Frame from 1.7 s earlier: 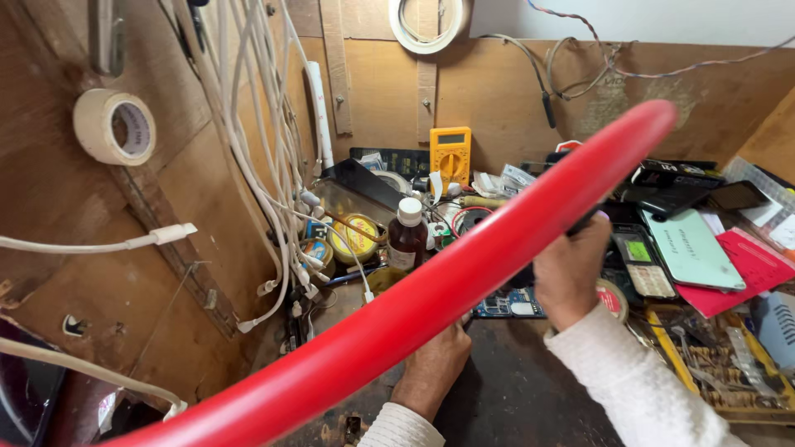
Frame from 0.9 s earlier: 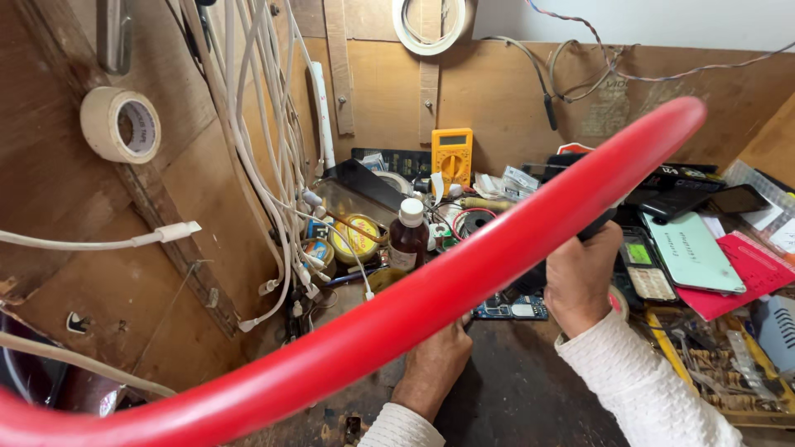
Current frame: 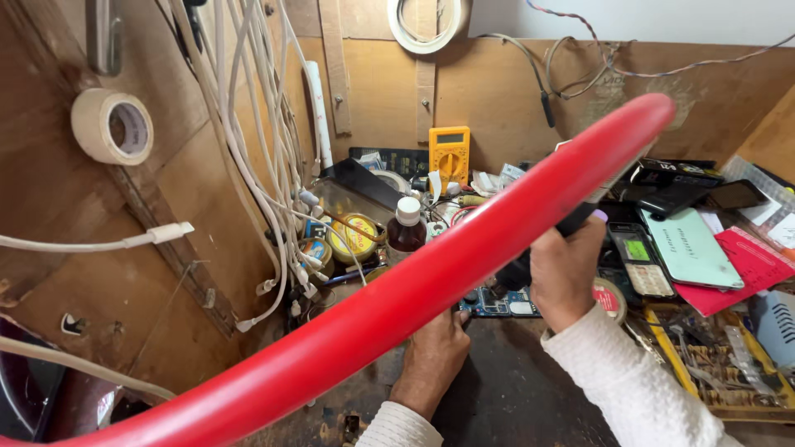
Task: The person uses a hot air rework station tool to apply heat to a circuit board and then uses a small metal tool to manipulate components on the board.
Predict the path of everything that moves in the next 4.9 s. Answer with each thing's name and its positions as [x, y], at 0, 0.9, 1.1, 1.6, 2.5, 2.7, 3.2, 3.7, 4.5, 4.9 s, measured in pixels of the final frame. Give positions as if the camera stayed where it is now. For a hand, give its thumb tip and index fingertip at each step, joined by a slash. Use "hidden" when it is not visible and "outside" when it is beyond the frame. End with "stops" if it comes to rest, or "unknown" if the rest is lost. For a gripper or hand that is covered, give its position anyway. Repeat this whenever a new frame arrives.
hot air gun with black handle and red hose: [573, 221] [574, 214] [604, 209] [594, 208] [587, 207] [568, 202] [576, 211] [568, 212] [558, 207] [554, 204]
left hand: [462, 312]/[457, 295] [492, 309]/[459, 259] [493, 309]/[460, 259] [492, 318]/[457, 257] [501, 333]/[463, 255] [500, 332]/[464, 253] [498, 334]/[460, 251] stops
right hand: [533, 202]/[527, 207] [531, 201]/[538, 224] [557, 195]/[564, 211] [547, 192]/[551, 213] [540, 191]/[544, 215] [531, 191]/[534, 214] [531, 195]/[528, 213] [521, 201]/[526, 220] [517, 194]/[518, 212] [519, 193]/[521, 210]

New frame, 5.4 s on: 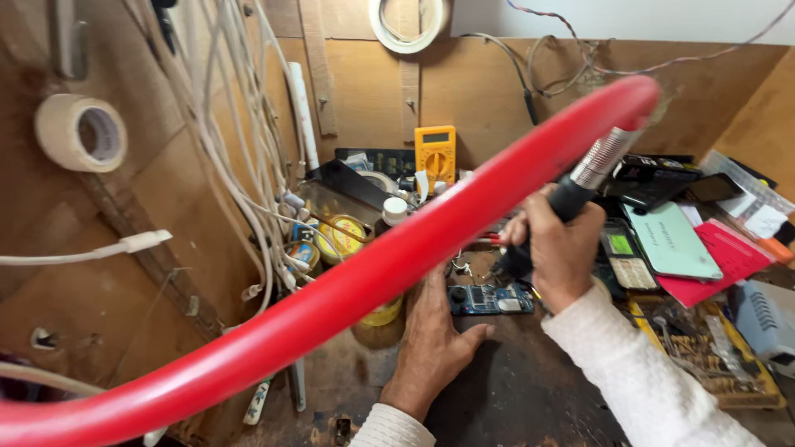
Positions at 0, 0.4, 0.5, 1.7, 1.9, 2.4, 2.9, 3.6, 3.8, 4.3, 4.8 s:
hot air gun with black handle and red hose: [566, 201] [569, 209] [568, 210] [553, 215] [561, 210] [572, 215] [560, 217] [569, 215] [548, 210] [555, 206] [566, 209]
left hand: [491, 329]/[446, 250] [492, 334]/[447, 253] [494, 334]/[448, 251] [494, 334]/[452, 258] [493, 335]/[448, 254] [495, 335]/[456, 264] [496, 335]/[458, 261] [495, 337]/[452, 252] stops
right hand: [522, 190]/[523, 209] [524, 195]/[522, 216] [524, 192]/[518, 221] [512, 201]/[503, 221] [514, 197]/[507, 216] [526, 200]/[519, 220] [517, 205]/[508, 221] [526, 200]/[526, 222] [508, 199]/[502, 221] [511, 193]/[505, 216] [523, 194]/[522, 216]

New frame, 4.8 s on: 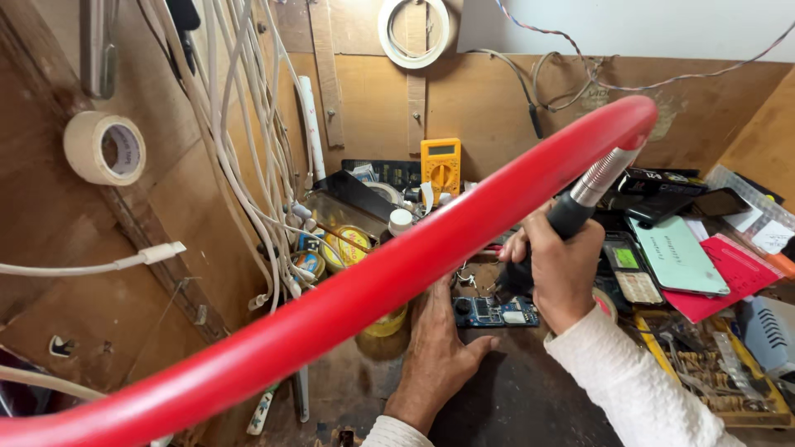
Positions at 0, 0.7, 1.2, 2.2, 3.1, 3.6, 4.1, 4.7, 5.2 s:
hot air gun with black handle and red hose: [568, 217] [548, 210] [565, 213] [559, 210] [576, 215] [569, 212] [557, 222] [543, 212] [565, 216]
left hand: [497, 341]/[453, 256] [495, 339]/[448, 258] [496, 339]/[450, 257] [494, 340]/[449, 260] [494, 345]/[452, 272] [493, 343]/[449, 265] [494, 340]/[451, 263] [494, 343]/[449, 269] [469, 299]/[443, 312]
right hand: [524, 203]/[523, 224] [508, 197]/[501, 221] [525, 202]/[523, 216] [522, 200]/[524, 221] [530, 201]/[525, 221] [525, 199]/[519, 221] [510, 209]/[515, 226] [501, 202]/[494, 223] [523, 206]/[519, 227]

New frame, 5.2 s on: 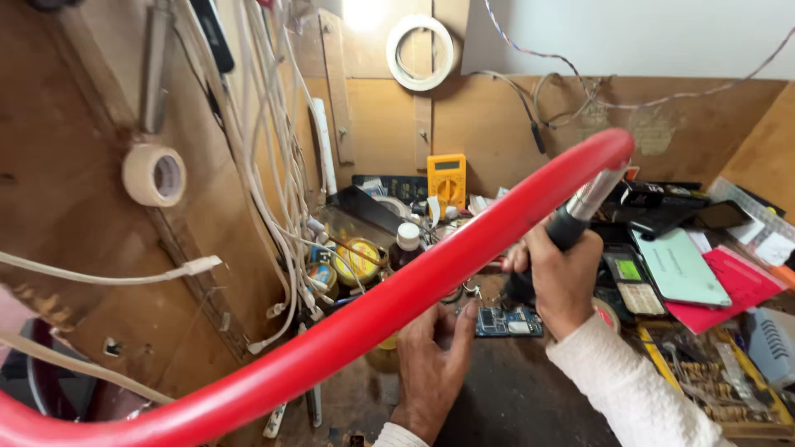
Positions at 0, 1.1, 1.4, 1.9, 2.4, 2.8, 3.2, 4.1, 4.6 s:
hot air gun with black handle and red hose: [564, 231] [524, 266] [479, 395] outside hidden outside outside outside outside
blue phone circuit board: [502, 323] [443, 290] stops
left hand: [475, 307]/[450, 319] [562, 416]/[550, 380] outside/[443, 443] outside unknown
right hand: [525, 221]/[521, 241] [497, 268]/[504, 260] [449, 395]/[451, 362] outside unknown

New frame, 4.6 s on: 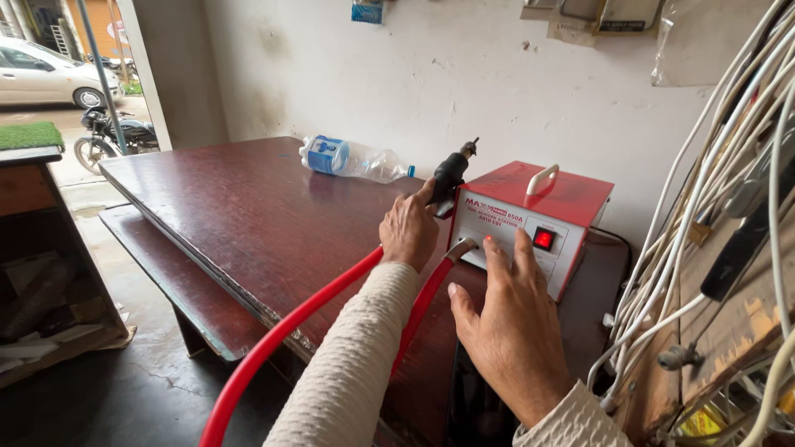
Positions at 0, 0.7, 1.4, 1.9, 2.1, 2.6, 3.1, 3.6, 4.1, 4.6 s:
hot air gun with black handle and red hose: [440, 185] [445, 212] [445, 212] [445, 212] [445, 212] hidden hidden hidden hidden hidden
left hand: [429, 207]/[430, 176] [431, 226]/[427, 171] outside outside outside outside outside outside outside outside
right hand: [453, 290]/[492, 235] [467, 277]/[501, 225] outside outside outside outside outside outside outside outside

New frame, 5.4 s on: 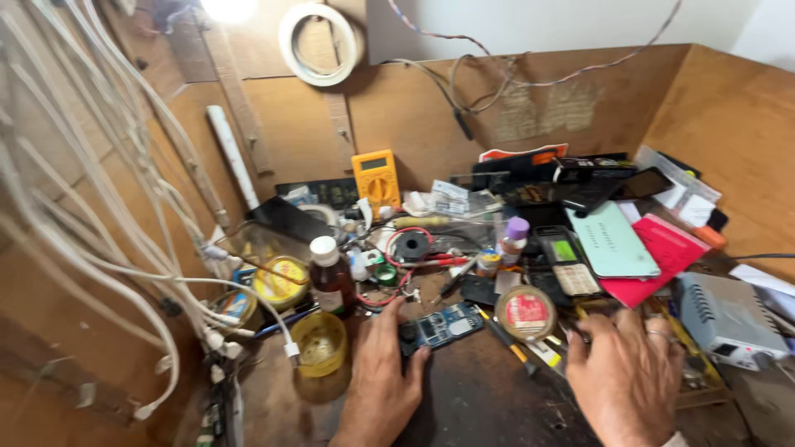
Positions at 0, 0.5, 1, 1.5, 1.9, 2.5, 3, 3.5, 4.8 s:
small metal-handled brush tool: hidden [569, 339] [596, 328] [655, 317] [537, 294] [491, 331] [467, 344] [438, 339] [436, 324]
right hand: [572, 338]/[584, 332] [570, 349]/[584, 340] [609, 346]/[620, 338] [625, 346]/[638, 329] [513, 329]/[555, 304] [501, 359]/[503, 339] [478, 370]/[472, 324] [470, 381]/[439, 324] [457, 362]/[433, 312]

